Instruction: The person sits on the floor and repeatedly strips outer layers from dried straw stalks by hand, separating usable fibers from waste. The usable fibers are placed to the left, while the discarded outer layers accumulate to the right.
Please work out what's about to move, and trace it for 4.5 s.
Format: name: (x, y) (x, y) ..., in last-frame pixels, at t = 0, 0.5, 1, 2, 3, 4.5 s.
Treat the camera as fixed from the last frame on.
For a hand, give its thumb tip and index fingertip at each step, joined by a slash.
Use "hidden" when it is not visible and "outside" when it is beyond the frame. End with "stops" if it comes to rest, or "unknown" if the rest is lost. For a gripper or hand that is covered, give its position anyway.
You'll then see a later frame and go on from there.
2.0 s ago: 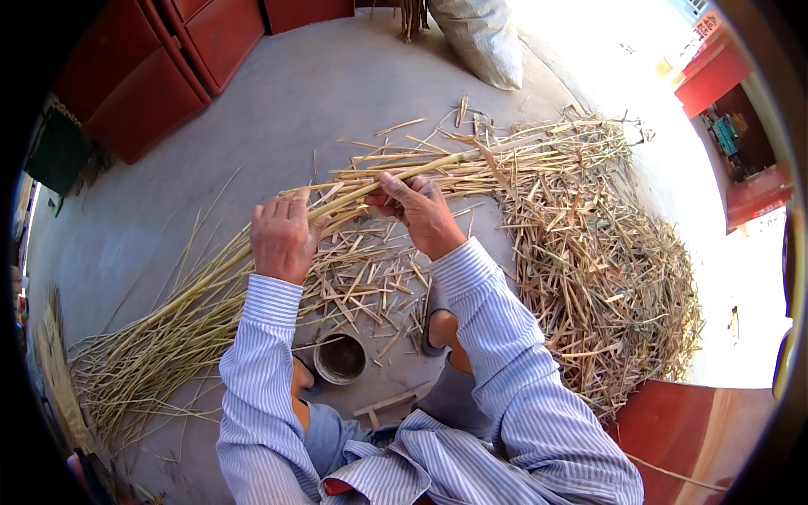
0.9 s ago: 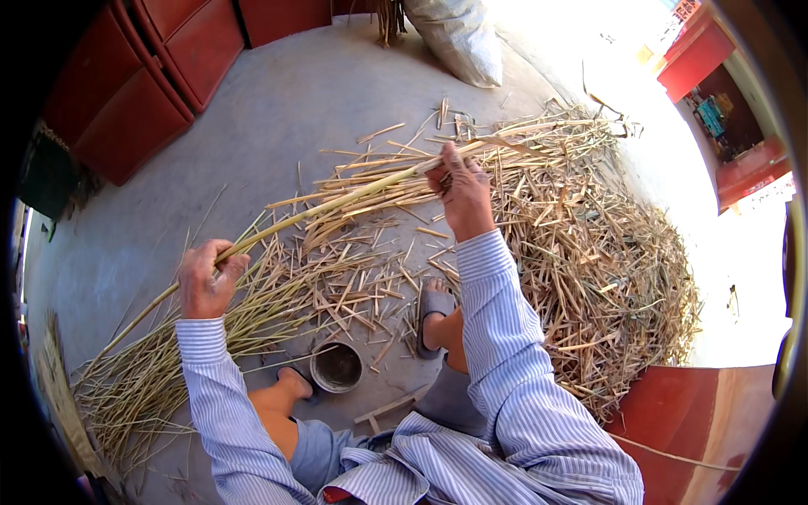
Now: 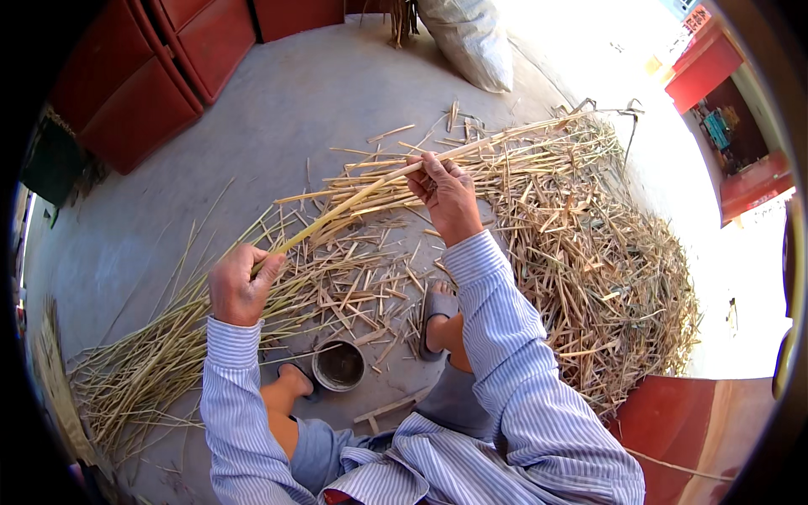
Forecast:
long dried straw stalk with leaves: (343, 206) (341, 218) (338, 219) (335, 228) (310, 236) (314, 238)
left hand: (281, 256)/(264, 262) (289, 264)/(271, 265) (314, 247)/(300, 247) (311, 258)/(292, 261) (283, 261)/(266, 264) (260, 289)/(245, 307)
right hand: (432, 154)/(420, 158) (430, 154)/(422, 163) (392, 170)/(384, 180) (418, 158)/(413, 168) (413, 159)/(406, 161) (394, 171)/(383, 170)

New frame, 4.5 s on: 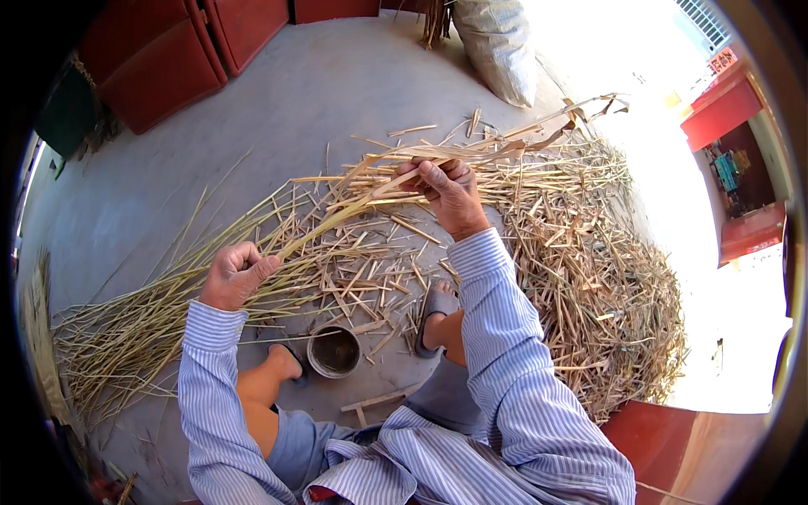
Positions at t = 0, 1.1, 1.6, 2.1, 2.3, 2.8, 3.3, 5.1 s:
long dried straw stalk with leaves: (341, 216) (328, 232) (368, 211) (357, 224) (371, 212) (374, 214) (385, 212) (397, 210)
left hand: (277, 260)/(257, 277) (284, 273)/(265, 262) (343, 234)/(339, 234) (294, 172)/(286, 179) (368, 207)/(354, 186) (325, 150)/(320, 158) (366, 223)/(359, 228) (358, 241)/(338, 242)
right hand: (428, 163)/(416, 160) (464, 150)/(449, 161) (434, 167)/(424, 173) (457, 168)/(450, 183) (456, 166)/(450, 179) (468, 167)/(460, 181) (440, 186)/(435, 184) (477, 157)/(468, 162)

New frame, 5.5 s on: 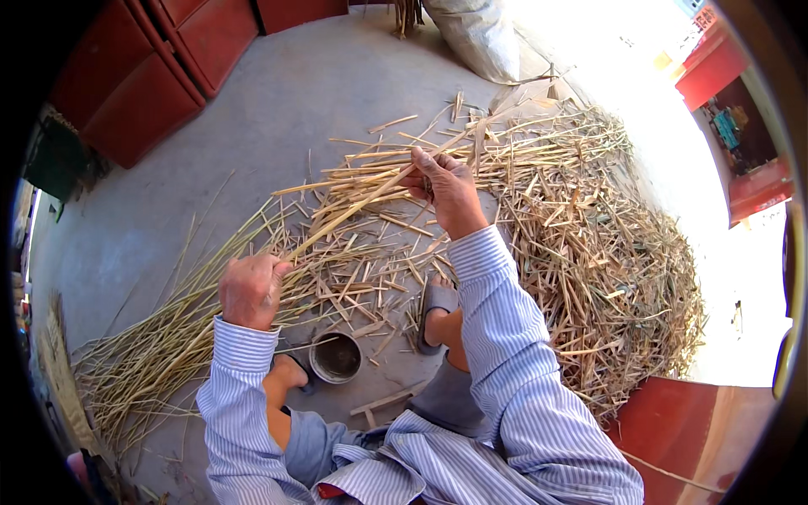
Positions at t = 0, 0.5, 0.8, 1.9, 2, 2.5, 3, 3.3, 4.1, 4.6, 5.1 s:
long dried straw stalk with leaves: (341, 218) (293, 226) (306, 247) (306, 202) (311, 209) (335, 214) (329, 207) (291, 214) (292, 258) (203, 259) (281, 227)
left hand: (286, 265)/(273, 267) (236, 260)/(233, 277) (278, 265)/(270, 258) (286, 228)/(282, 231) (290, 230)/(286, 231) (310, 237)/(305, 243) (286, 239)/(271, 241) (249, 259)/(241, 256) (265, 274)/(261, 273) (240, 252)/(234, 246) (282, 236)/(272, 237)
right hand: (419, 148)/(415, 162) (404, 151)/(392, 144) (411, 150)/(398, 150) (502, 174)/(501, 172) (485, 182)/(491, 173) (417, 153)/(410, 151) (440, 140)/(434, 151) (527, 151)/(517, 153) (463, 138)/(445, 128) (409, 148)/(397, 147) (316, 185)/(311, 188)

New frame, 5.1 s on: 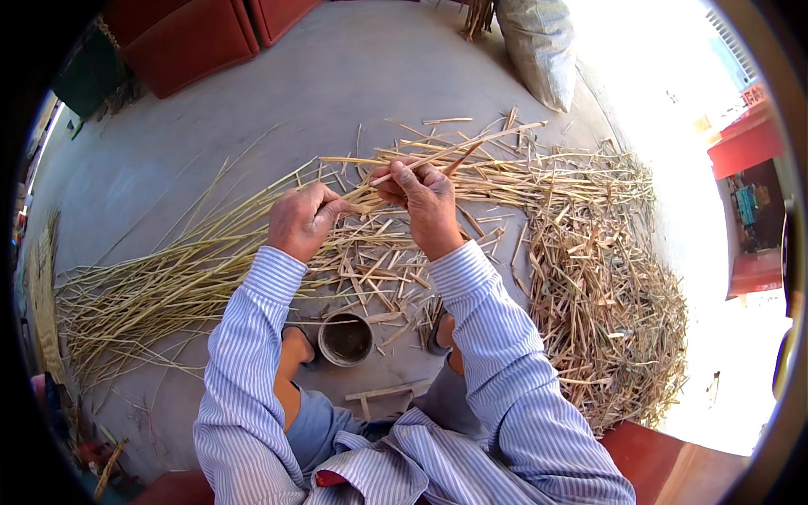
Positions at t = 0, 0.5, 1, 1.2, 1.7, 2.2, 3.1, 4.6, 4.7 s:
long dried straw stalk with leaves: (347, 196) (341, 204) (328, 197) (325, 196) (312, 203) (340, 211) (320, 231) (197, 268) (164, 259)
left hand: (344, 205)/(332, 204) (340, 210)/(327, 210) (317, 201)/(303, 210) (308, 204)/(295, 211) (289, 220)/(275, 228) (313, 228)/(298, 230) (298, 250)/(284, 251) (289, 233)/(289, 227) (282, 231)/(281, 230)
right hand: (399, 163)/(390, 164) (413, 158)/(406, 169) (412, 161)/(401, 149) (452, 150)/(442, 135) (526, 171)/(513, 170) (478, 148)/(470, 157) (513, 153)/(503, 148) (411, 178)/(406, 182) (451, 164)/(445, 167)

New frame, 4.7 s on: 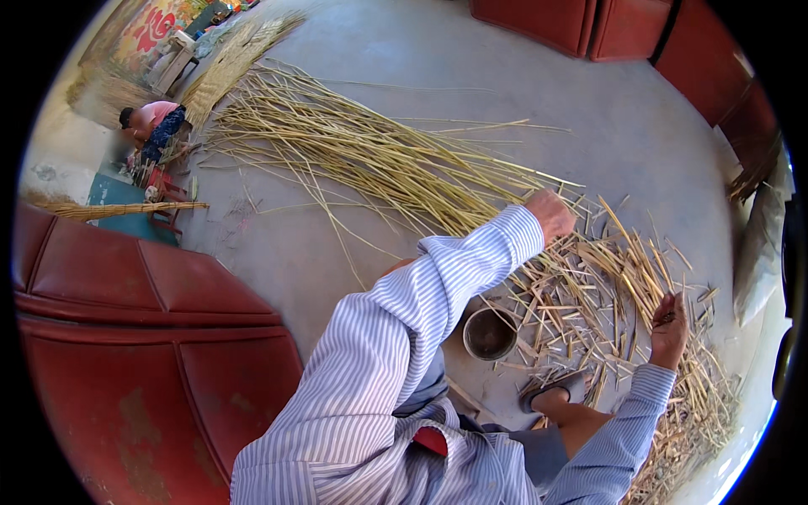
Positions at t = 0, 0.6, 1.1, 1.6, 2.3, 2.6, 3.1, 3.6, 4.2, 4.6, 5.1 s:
long dried straw stalk with leaves: (436, 141) (509, 168) hidden hidden hidden hidden hidden hidden hidden hidden hidden
long crooked yellow straw stalk: hidden hidden (613, 330) (619, 326) (655, 320) (655, 302) (665, 308) (649, 299) (655, 299) (664, 313) (664, 306)
left hand: (552, 224)/(552, 221) (540, 283)/(542, 275) (468, 340)/(482, 333) (459, 341)/(464, 339) (645, 335)/(663, 325) (652, 278)/(657, 267) (658, 255)/(658, 233) (670, 279)/(669, 265) (704, 293)/(706, 263) (647, 238)/(650, 226) (655, 281)/(653, 262)
right hand: (681, 296)/(675, 294) (635, 426)/(631, 429) (625, 332)/(631, 332) (624, 334)/(627, 328) (652, 330)/(655, 326) (680, 340)/(677, 341) (677, 330)/(669, 325) (670, 321)/(661, 316) (669, 313)/(659, 308) (675, 323)/(666, 317) (686, 328)/(676, 319)

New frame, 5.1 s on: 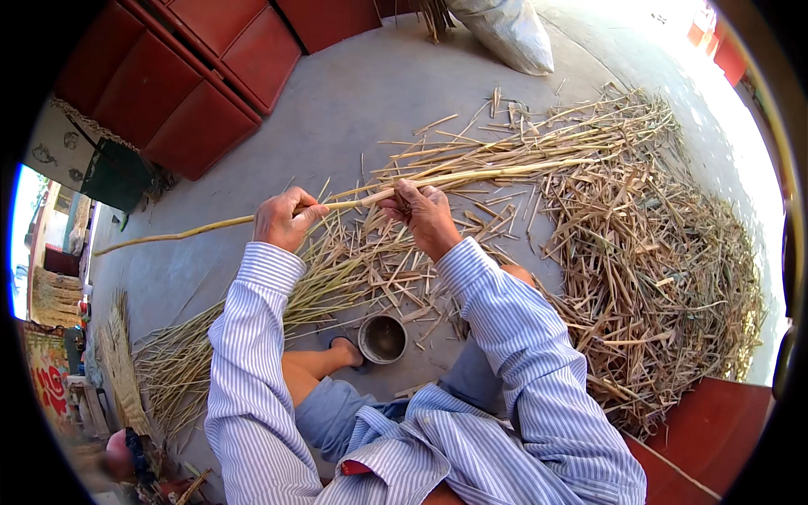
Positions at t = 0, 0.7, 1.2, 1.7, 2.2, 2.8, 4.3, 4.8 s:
long crooked yellow straw stalk: (366, 201) (374, 187) (394, 175) (403, 176) (415, 167) (370, 186) (347, 204) (334, 198)
left hand: (327, 210)/(312, 207) (330, 220)/(316, 208) (342, 206)/(329, 210) (270, 254)/(258, 250) (335, 218)/(325, 219) (334, 220)/(322, 220) (332, 220)/(317, 227) (295, 231)/(286, 249)
right hand: (403, 180)/(393, 188) (427, 154)/(412, 162) (420, 154)/(411, 150) (466, 136)/(457, 145) (466, 136)/(454, 140) (407, 154)/(406, 162) (373, 173)/(370, 181) (380, 157)/(373, 153)

